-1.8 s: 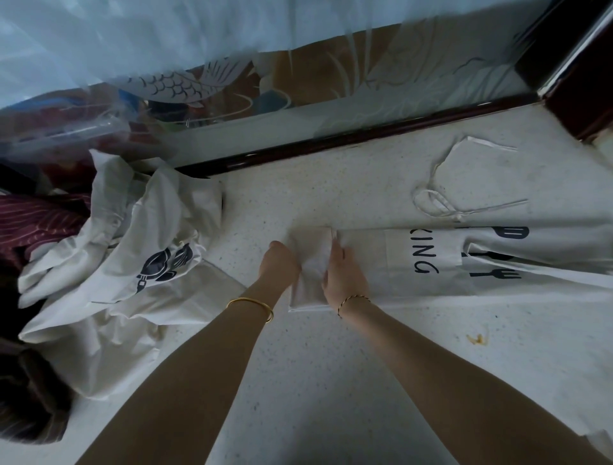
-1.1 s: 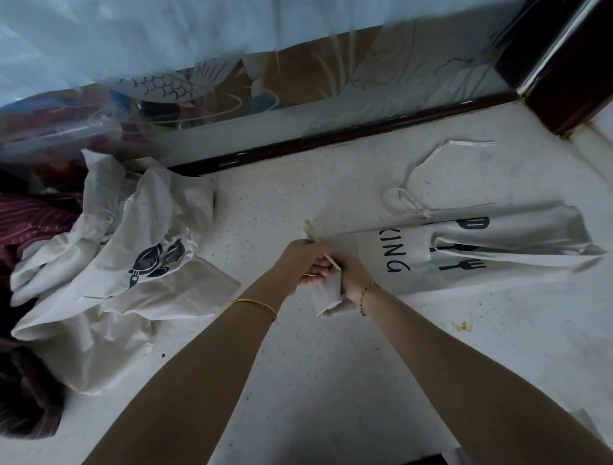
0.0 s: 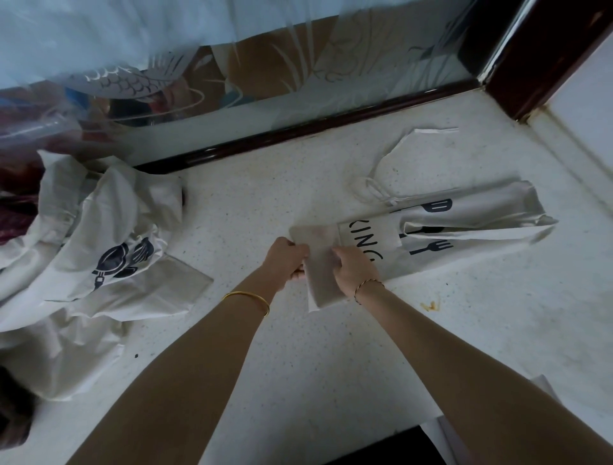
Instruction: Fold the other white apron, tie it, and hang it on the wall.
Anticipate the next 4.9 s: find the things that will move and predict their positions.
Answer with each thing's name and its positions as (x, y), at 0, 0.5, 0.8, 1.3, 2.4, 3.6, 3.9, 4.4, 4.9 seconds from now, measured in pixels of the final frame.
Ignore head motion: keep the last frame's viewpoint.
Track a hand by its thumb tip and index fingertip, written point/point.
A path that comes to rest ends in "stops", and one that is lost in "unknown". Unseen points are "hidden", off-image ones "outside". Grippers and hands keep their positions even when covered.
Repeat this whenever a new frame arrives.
white apron with cutlery print: (407, 240) (422, 232) (452, 224) (465, 227) (450, 231) (439, 242) (439, 243) (437, 236) (426, 247)
left hand: (307, 255)/(308, 255) (322, 244)/(311, 223) (371, 288)/(389, 265) (414, 266)/(419, 255) (397, 285)/(406, 270) (423, 251)/(408, 226) (390, 279)/(399, 255) (417, 246)/(404, 241) (404, 244)/(387, 246)
right hand: (337, 263)/(332, 259) (371, 273)/(354, 266) (438, 273)/(413, 279) (478, 289)/(482, 277) (484, 275)/(487, 265) (489, 272)/(484, 270) (489, 264)/(487, 261) (474, 274)/(475, 260) (475, 245)/(481, 258)

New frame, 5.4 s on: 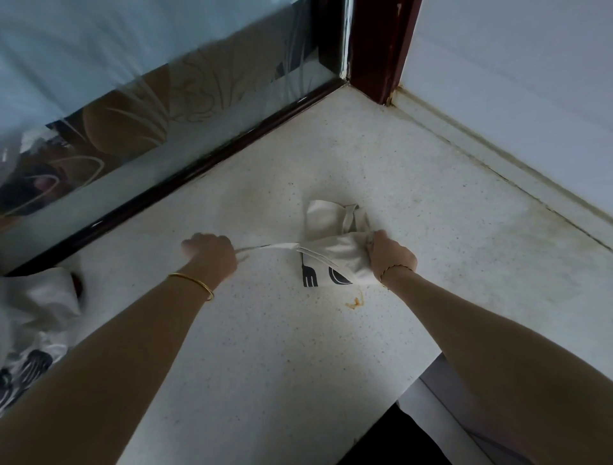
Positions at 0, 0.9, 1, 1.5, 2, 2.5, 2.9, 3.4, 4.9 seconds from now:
white apron with cutlery print: (335, 251) (345, 253) (342, 258) (337, 254) (328, 261) (340, 238) (330, 200) (322, 189) (287, 213)
left hand: (227, 256)/(216, 250) (327, 264)/(337, 253) (325, 262)/(333, 252) (320, 253)/(299, 244) (283, 249)/(288, 244) (278, 225)/(275, 225) (272, 199)/(277, 197) (304, 207)/(306, 204) (267, 216)/(256, 202)
right hand: (376, 240)/(379, 245) (369, 263)/(360, 248) (364, 260)/(360, 246) (354, 251)/(355, 227) (340, 257)/(345, 249) (348, 242)/(351, 232) (335, 204)/(329, 203) (328, 197)/(311, 196) (330, 195)/(328, 204)

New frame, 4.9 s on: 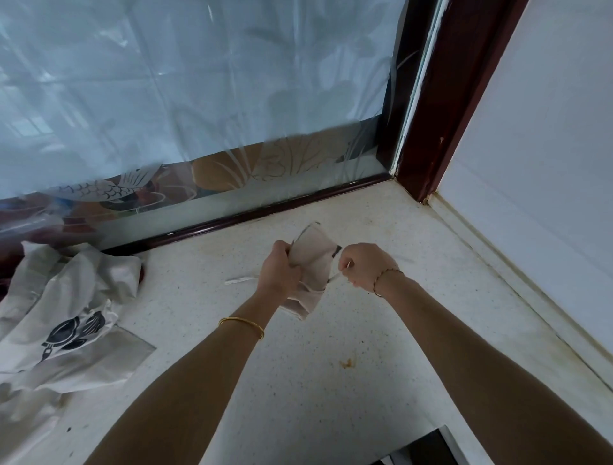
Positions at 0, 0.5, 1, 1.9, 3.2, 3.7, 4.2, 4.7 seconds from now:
white apron with cutlery print: (311, 267) (324, 299) (319, 284) (290, 256) (320, 307) (309, 316) (310, 298) (312, 264)
left hand: (296, 264)/(291, 251) (317, 281)/(321, 274) (317, 263)/(311, 269) (278, 235)/(279, 242) (329, 287)/(320, 273) (308, 279)/(305, 283) (296, 266)/(301, 275) (287, 250)/(296, 256)
right hand: (348, 262)/(345, 268) (324, 259)/(321, 252) (354, 217)/(351, 212) (347, 240)/(341, 250) (330, 268)/(333, 276) (313, 279)/(308, 276) (311, 276)/(316, 282) (336, 274)/(335, 280)

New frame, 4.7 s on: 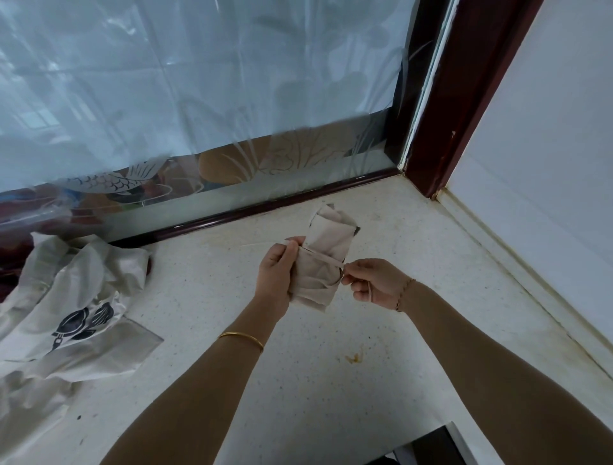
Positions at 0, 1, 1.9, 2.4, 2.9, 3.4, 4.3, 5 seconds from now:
white apron with cutlery print: (321, 259) (328, 343) (327, 343) (325, 345) (323, 347) (320, 345) (310, 337) (307, 335)
left hand: (295, 244)/(305, 250) (321, 318)/(318, 311) (327, 323)/(331, 324) (324, 324)/(333, 319) (326, 325)/(314, 321) (321, 330)/(323, 327) (311, 319)/(308, 326) (318, 318)/(316, 319)
right hand: (345, 269)/(343, 275) (340, 317)/(342, 325) (342, 302)/(330, 301) (334, 318)/(329, 309) (339, 320)/(343, 326) (333, 319)/(325, 315) (323, 323)/(323, 324) (330, 317)/(333, 322)

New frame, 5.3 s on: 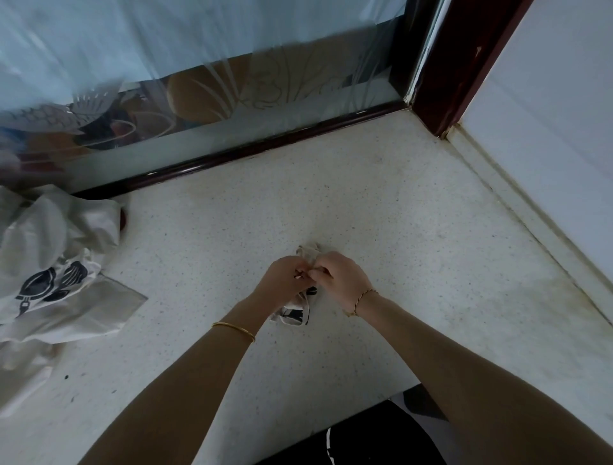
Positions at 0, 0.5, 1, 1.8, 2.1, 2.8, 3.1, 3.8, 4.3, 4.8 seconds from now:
white apron with cutlery print: (301, 295) (301, 298) (307, 294) (302, 301) (305, 299) (302, 300) (299, 302) (297, 301) (297, 302) (367, 241)
left hand: (315, 274)/(311, 273) (308, 278)/(312, 277) (308, 283)/(304, 275) (298, 283)/(310, 274) (298, 279)/(311, 277) (297, 286)/(300, 285) (298, 283)/(297, 283) (274, 291)/(276, 295) (285, 290)/(290, 285) (368, 233)/(356, 230)
right hand: (311, 267)/(321, 283) (316, 272)/(317, 282) (314, 284)/(317, 286) (312, 280)/(312, 284) (311, 286)/(316, 296) (313, 285)/(308, 286) (310, 287)/(307, 293) (306, 292)/(313, 296) (305, 299)/(313, 306) (381, 227)/(382, 232)

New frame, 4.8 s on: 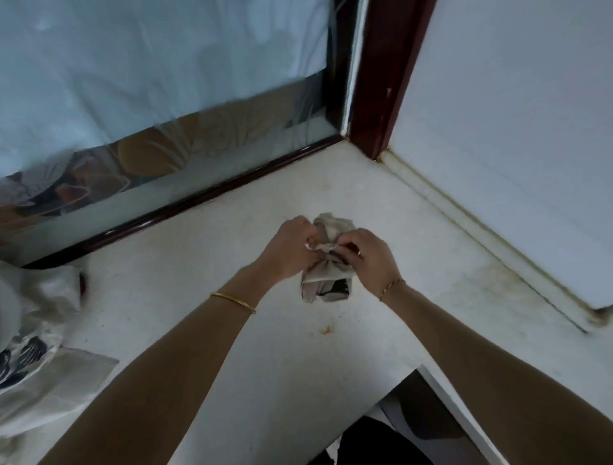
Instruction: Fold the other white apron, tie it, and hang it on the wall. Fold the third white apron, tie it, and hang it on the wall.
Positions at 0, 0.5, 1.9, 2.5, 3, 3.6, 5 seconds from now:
white apron with cutlery print: (327, 261) (612, 54) hidden hidden hidden hidden hidden
white apron with pan and spatula print: (34, 355) (34, 355) (34, 355) (34, 355) (34, 355) outside (211, 222)
left hand: (326, 253)/(315, 252) outside unknown
right hand: (336, 246)/(337, 250) outside unknown

